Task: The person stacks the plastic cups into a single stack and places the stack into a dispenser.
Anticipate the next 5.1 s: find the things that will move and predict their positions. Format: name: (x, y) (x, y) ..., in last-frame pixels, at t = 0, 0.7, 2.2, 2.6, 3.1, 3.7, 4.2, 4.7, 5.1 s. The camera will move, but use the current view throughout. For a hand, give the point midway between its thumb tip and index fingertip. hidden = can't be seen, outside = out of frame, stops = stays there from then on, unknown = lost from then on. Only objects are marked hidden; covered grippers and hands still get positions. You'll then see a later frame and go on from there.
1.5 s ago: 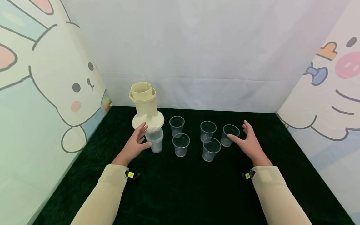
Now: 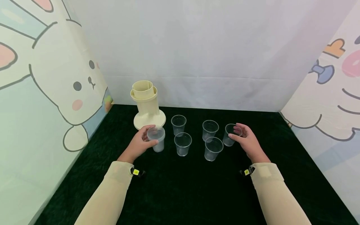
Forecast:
clear plastic cup: (231, 134) (231, 134) (217, 110) (201, 107) (181, 109) (165, 115) (157, 123) (156, 126) (156, 129)
right hand: (236, 129) (235, 128) (220, 102) (202, 99) (180, 100) (163, 107) (154, 114) (153, 118) (153, 120)

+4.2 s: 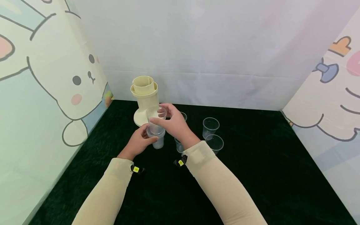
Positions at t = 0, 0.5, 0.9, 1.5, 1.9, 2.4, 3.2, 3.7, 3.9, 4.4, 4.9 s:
clear plastic cup: (157, 120) (156, 123) (156, 126) (156, 132) stops
right hand: (154, 111) (153, 115) (153, 117) (153, 123) (155, 122) (166, 119) (202, 118) (216, 124) (219, 126) (220, 133) (217, 138)

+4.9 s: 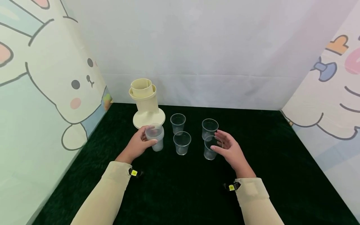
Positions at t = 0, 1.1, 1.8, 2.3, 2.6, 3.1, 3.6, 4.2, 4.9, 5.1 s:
clear plastic cup: (212, 148) (213, 148) (213, 146) (213, 140) (208, 136) (203, 128) (196, 121) (182, 118) (164, 115) (156, 116)
right hand: (216, 139) (214, 143) (214, 140) (215, 132) (209, 128) (205, 119) (197, 111) (180, 107) (159, 105) (152, 106)

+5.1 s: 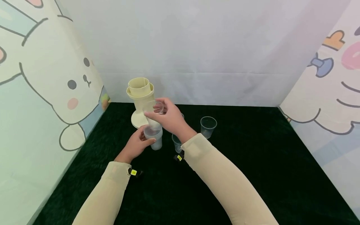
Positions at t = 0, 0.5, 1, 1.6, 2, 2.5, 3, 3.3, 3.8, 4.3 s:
clear plastic cup: (154, 115) (150, 117) (150, 123) (152, 131) stops
right hand: (150, 105) (146, 106) (145, 112) (146, 118) (146, 120) (148, 122) (149, 121) (154, 121) (167, 120) (183, 116)

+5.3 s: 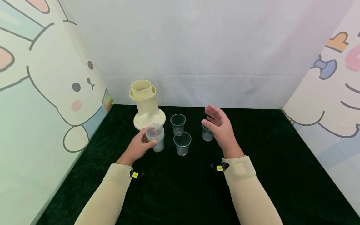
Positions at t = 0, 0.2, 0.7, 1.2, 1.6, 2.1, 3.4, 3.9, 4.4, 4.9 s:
clear plastic cup: (208, 133) (208, 133) (208, 133) (208, 133) (208, 133) (208, 133) (211, 128) (211, 126) (211, 122) (205, 120)
right hand: (207, 112) (212, 110) (213, 112) (213, 115) (211, 118) (211, 119) (209, 122) (209, 121) (209, 116) (203, 113)

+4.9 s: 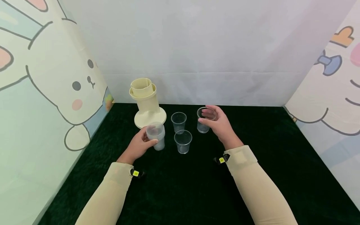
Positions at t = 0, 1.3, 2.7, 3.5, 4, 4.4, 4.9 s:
clear plastic cup: (205, 120) (198, 119) (167, 116) (152, 116) (150, 118) (151, 120) (152, 125)
right hand: (204, 112) (197, 111) (159, 108) (144, 106) (142, 109) (143, 111) (146, 116)

